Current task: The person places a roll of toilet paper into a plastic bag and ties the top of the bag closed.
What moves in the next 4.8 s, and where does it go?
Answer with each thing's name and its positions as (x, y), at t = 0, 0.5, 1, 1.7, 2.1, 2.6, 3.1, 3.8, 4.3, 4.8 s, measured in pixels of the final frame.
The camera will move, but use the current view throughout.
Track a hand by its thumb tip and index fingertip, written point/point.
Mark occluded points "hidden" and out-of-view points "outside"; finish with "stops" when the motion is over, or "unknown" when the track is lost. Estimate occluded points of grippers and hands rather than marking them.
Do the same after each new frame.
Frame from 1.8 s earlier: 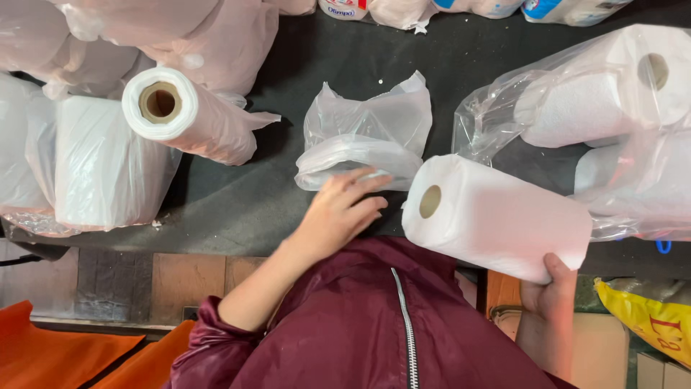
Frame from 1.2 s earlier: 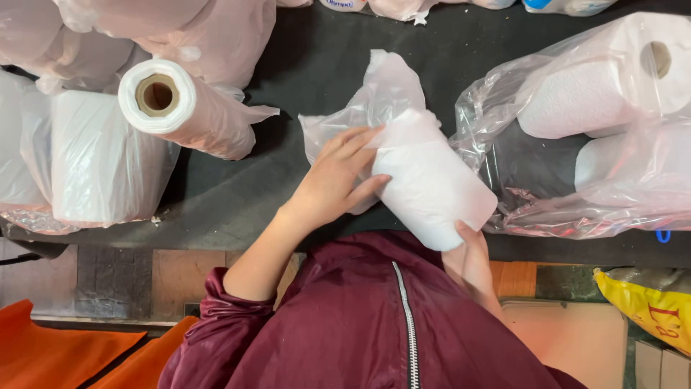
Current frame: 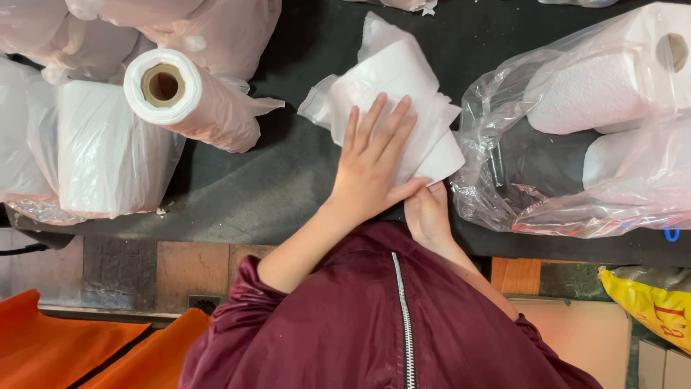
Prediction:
white paper roll: (397, 117) (392, 120) (396, 109) (386, 100) (392, 111) (408, 139) (404, 115) (403, 118) (400, 123) (397, 120)
translucent plastic bag: (380, 103) (387, 104) (383, 106) (378, 109) (390, 120) (403, 133) (402, 115) (397, 118) stops
left hand: (437, 176)/(416, 114) (462, 171)/(460, 179) (449, 231)/(480, 213) (356, 162)/(350, 158) (330, 143)/(321, 157) (288, 65)/(270, 91) (370, 137)/(355, 95) (384, 147)/(337, 140) (356, 137)/(313, 107) (338, 71)/(312, 78)
right hand: (407, 173)/(412, 156) (388, 194)/(398, 170) (395, 193)/(402, 181) (403, 176)/(409, 159) (462, 150)/(451, 170) (540, 93)/(566, 105) (540, 79)/(559, 78) (458, 155)/(502, 157) (463, 187)/(474, 145) (468, 114)/(496, 73)

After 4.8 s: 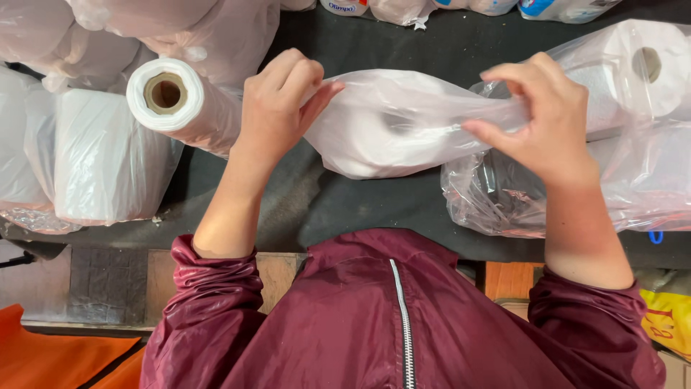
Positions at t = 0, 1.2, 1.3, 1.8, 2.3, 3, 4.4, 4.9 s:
white paper roll: (394, 124) (394, 118) (391, 129) (404, 148) (378, 132) (391, 135) (384, 141) (389, 156)
translucent plastic bag: (394, 122) (392, 118) (386, 128) (404, 145) (380, 132) (391, 135) (382, 141) (387, 156)
left hand: (338, 77)/(313, 83) (343, 91)/(348, 98) (358, 86)/(387, 67) (372, 165)/(397, 147) (385, 116)/(387, 121) (385, 118)/(387, 113) (389, 114)/(393, 117) (384, 133)/(370, 129)
right hand: (462, 118)/(487, 80) (455, 138)/(485, 154) (423, 170)/(461, 189) (389, 179)/(416, 177) (401, 141)/(407, 143) (404, 103)/(401, 106) (403, 132)/(424, 144) (414, 151)/(440, 170)

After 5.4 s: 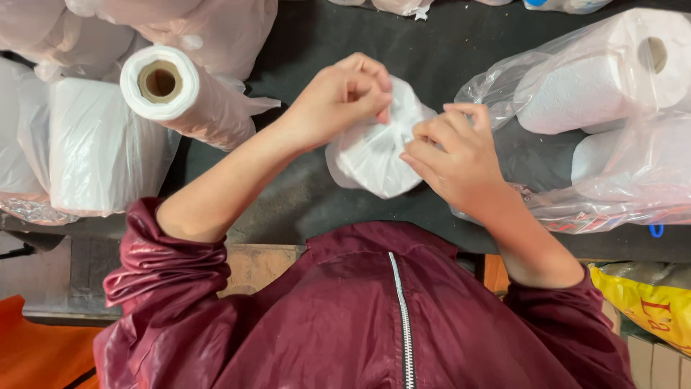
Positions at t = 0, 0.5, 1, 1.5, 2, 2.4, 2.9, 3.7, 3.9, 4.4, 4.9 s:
white paper roll: (382, 138) (371, 124) (378, 123) (371, 122) (367, 124) (381, 133) (392, 126) (351, 148) (325, 153) (378, 146) (388, 178)
translucent plastic bag: (380, 138) (368, 131) (376, 125) (369, 129) (366, 129) (379, 137) (390, 129) (352, 150) (326, 158) (379, 146) (391, 172)
left hand: (386, 103)/(381, 120) (385, 124)/(390, 117) (382, 118)/(387, 119) (384, 116)/(380, 124) (384, 116)/(383, 123) (366, 89)/(391, 93) (411, 170)/(395, 81) (340, 189)/(310, 110) (299, 205)/(241, 116) (297, 200)/(290, 117) (345, 171)/(353, 155)
right hand: (402, 148)/(419, 155) (397, 115)/(398, 125) (401, 107)/(393, 98) (413, 105)/(410, 110) (387, 117)/(395, 125) (390, 133)/(395, 148) (430, 138)/(425, 106) (472, 134)/(469, 112) (481, 133)/(476, 118) (428, 155)/(444, 127) (441, 154)/(457, 120)

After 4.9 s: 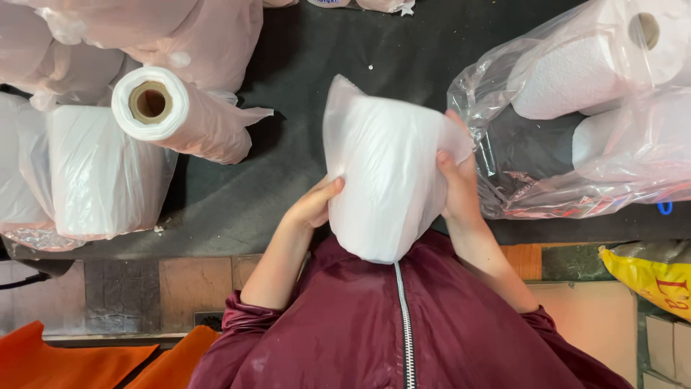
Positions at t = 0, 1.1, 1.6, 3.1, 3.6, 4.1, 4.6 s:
white paper roll: (389, 178) (414, 151) (475, 118) (627, 318) stops
translucent plastic bag: (391, 173) (416, 148) (479, 116) (626, 317) stops
white paper roll: (594, 59) (594, 59) (594, 59) (594, 59) (594, 59) (604, 34) (592, 72)
left hand: (345, 175)/(352, 158) (393, 119)/(366, 104) (446, 139)/(441, 109) (424, 139)/(434, 140) (396, 126)/(402, 125) (407, 135)/(416, 135) (414, 133)/(424, 127)
right hand: (439, 150)/(453, 115) (429, 168)/(444, 136) (487, 116)/(483, 131) (642, 174)/(666, 159) (577, 108)/(614, 67) (582, 67)/(619, 32) (545, 121)/(610, 97)

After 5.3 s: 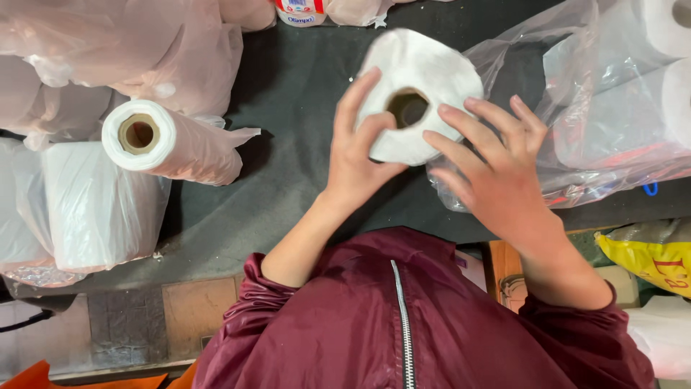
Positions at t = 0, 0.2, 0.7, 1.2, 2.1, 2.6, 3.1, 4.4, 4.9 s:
white paper roll: (417, 99) (367, 58) (347, 75) stops
roll of plastic bags: (173, 144) (173, 144) (173, 144) (197, 148) (285, 147) (274, 144) (255, 151) (200, 172) (200, 172)
translucent plastic bag: hidden hidden hidden hidden hidden hidden (363, 147) (424, 125) (420, 132)
left hand: (411, 146)/(392, 131) (386, 101)/(351, 85) (336, 107)/(295, 76) (233, 139)/(114, 138) (295, 170)/(273, 145) (319, 150)/(277, 155) (268, 187)/(245, 160) (295, 144)/(295, 146) (309, 135)/(305, 149)
right hand: (426, 162)/(427, 139) (419, 182)/(422, 152) (380, 190)/(374, 166) (347, 200)/(336, 185) (336, 149)/(333, 155) (317, 156)/(311, 155) (409, 127)/(413, 131) (314, 144)/(300, 113) (309, 153)/(330, 159)

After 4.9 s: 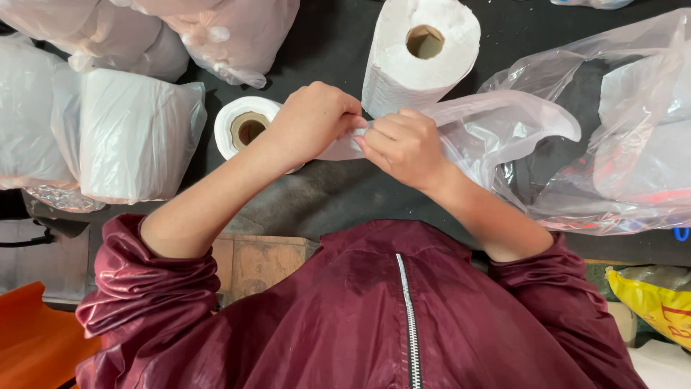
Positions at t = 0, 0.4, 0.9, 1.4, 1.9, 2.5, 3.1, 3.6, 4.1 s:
white paper roll: (417, 58) (417, 58) (417, 58) (417, 58) (417, 58) (417, 58) (417, 58) (417, 58) (458, 61)
roll of plastic bags: (257, 133) (257, 133) (257, 133) (266, 144) (265, 138) (246, 123) (195, 114) stops
translucent plastic bag: (475, 135) (422, 163) (448, 163) (449, 169) (434, 184) (441, 193) (448, 193) (417, 124) (338, 99)
left hand: (359, 118)/(352, 130) (349, 85)/(327, 106) (364, 111)/(365, 90) (349, 153)/(340, 153) (345, 148)/(331, 159) (279, 119)/(169, 124) (235, 113)/(131, 138) (353, 168)/(340, 178) (311, 134)/(320, 129)
right hand: (358, 135)/(376, 145) (335, 227)/(354, 221) (358, 183)/(367, 132) (368, 158)/(374, 155) (360, 186)/(366, 189) (372, 201)/(392, 206) (378, 190)/(406, 199) (461, 72)/(468, 45) (442, 94)/(475, 32)

